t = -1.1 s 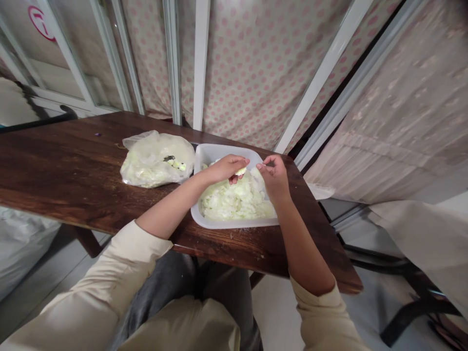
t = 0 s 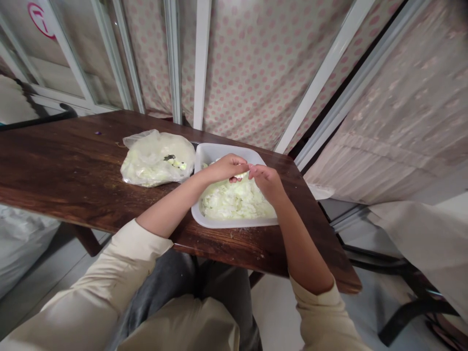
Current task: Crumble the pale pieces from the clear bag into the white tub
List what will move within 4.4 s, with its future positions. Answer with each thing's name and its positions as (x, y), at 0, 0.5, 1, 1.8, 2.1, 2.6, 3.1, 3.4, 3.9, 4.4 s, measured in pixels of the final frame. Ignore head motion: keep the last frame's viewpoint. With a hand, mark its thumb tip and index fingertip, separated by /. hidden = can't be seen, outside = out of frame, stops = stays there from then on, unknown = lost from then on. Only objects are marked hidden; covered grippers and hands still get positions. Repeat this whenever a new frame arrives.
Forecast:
right hand: (251, 168)/(252, 180) (253, 166)/(252, 176) (252, 168)/(251, 178) (249, 169)/(252, 176) (254, 167)/(255, 175) (260, 166)/(259, 178) (255, 167)/(257, 175) (256, 165)/(259, 172) (251, 168)/(255, 175) (245, 172)/(249, 179)

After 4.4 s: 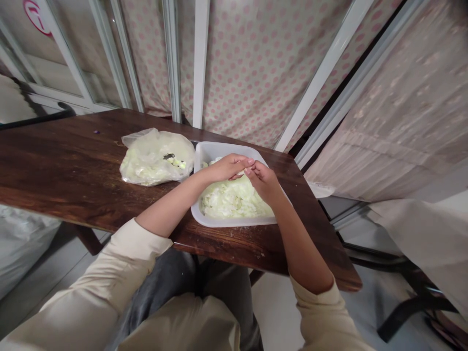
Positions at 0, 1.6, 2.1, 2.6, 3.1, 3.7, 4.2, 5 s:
pale cabbage chunk: (243, 173) (244, 160) (247, 171) (249, 170) (245, 170) (246, 164) (241, 161) (238, 162)
left hand: (255, 160)/(246, 173) (254, 161)/(244, 167) (257, 163)/(245, 173) (255, 164)/(247, 174) (254, 162)/(246, 173) (255, 167)/(245, 170) (253, 164)/(240, 167) (248, 164)/(236, 168)
right hand: (245, 171)/(249, 177) (255, 166)/(257, 170) (244, 172)/(251, 174) (256, 164)/(259, 175) (250, 171)/(252, 177) (255, 162)/(253, 172) (257, 161)/(261, 174) (257, 161)/(266, 177)

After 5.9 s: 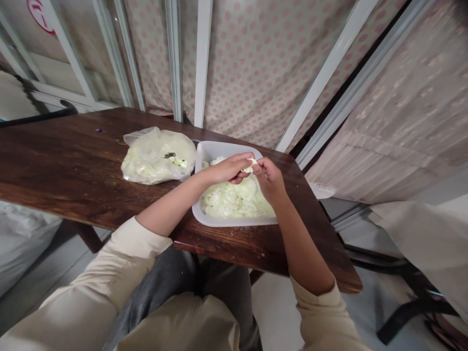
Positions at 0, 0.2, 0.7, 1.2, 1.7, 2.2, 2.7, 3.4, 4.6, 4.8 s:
left hand: (258, 162)/(251, 169) (258, 159)/(250, 169) (253, 163)/(244, 169) (258, 164)/(248, 164) (259, 166)/(254, 166) (256, 168)/(253, 165) (258, 167)/(251, 174) (252, 166)/(248, 167) stops
right hand: (254, 165)/(256, 173) (253, 165)/(256, 172) (258, 163)/(267, 167) (256, 164)/(269, 165) (255, 165)/(260, 170) (264, 158)/(255, 168) (258, 162)/(261, 175) (259, 161)/(264, 174) (254, 166)/(253, 169) (256, 165)/(260, 172)

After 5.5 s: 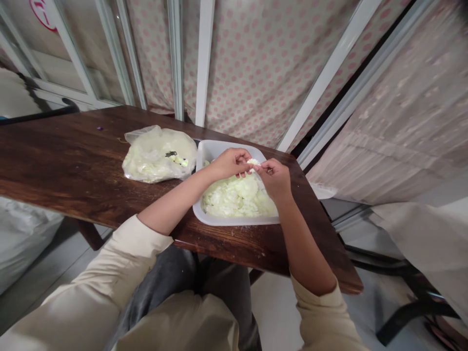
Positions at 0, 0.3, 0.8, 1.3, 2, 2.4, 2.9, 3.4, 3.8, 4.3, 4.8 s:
left hand: (254, 168)/(251, 166) (250, 162)/(246, 162) (255, 168)/(252, 167) (255, 169)/(251, 166) (253, 168)/(250, 166) (254, 167)/(254, 166) (194, 145)/(196, 145) (198, 154)/(200, 152) (176, 150)/(182, 145) (181, 166)/(186, 151) unknown
right hand: (254, 166)/(259, 173) (262, 159)/(268, 167) (256, 165)/(263, 175) (255, 163)/(256, 165) (262, 161)/(263, 165) (258, 163)/(261, 173) (259, 164)/(256, 170) (259, 164)/(256, 176) stops

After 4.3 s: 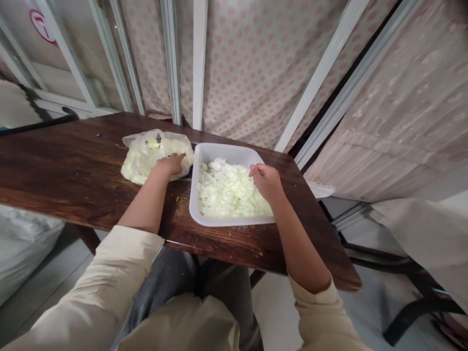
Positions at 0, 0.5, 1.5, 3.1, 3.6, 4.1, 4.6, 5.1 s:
pale cabbage chunk: hidden hidden hidden (232, 181) (233, 180) (238, 171) stops
right hand: (251, 166)/(250, 178) (251, 167)/(251, 179) (252, 167)/(252, 179) (231, 186)/(231, 177) (235, 182)/(232, 181) (241, 173)/(245, 178) (245, 170)/(247, 182) (243, 171)/(248, 183)

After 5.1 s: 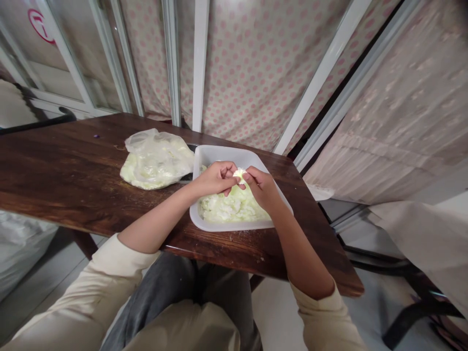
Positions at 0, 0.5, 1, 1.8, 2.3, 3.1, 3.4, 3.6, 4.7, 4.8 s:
pale cabbage chunk: (239, 175) (238, 174) (241, 174) (241, 175) (244, 177) (242, 175) (246, 175) (249, 175) (235, 174) (236, 175)
left hand: (243, 182)/(235, 179) (239, 181)/(233, 179) (244, 178)/(235, 185) (242, 178)/(235, 186) (250, 173)/(240, 183) (250, 172)/(237, 179) (251, 175)/(241, 185) (250, 173)/(245, 185) (243, 176)/(234, 178) (245, 174)/(234, 179)
right hand: (244, 174)/(250, 186) (241, 178)/(248, 189) (244, 177)/(250, 187) (243, 177)/(246, 187) (249, 169)/(252, 184) (245, 168)/(247, 183) (252, 165)/(250, 181) (254, 165)/(248, 180) (246, 173)/(246, 181) (248, 172)/(248, 179)

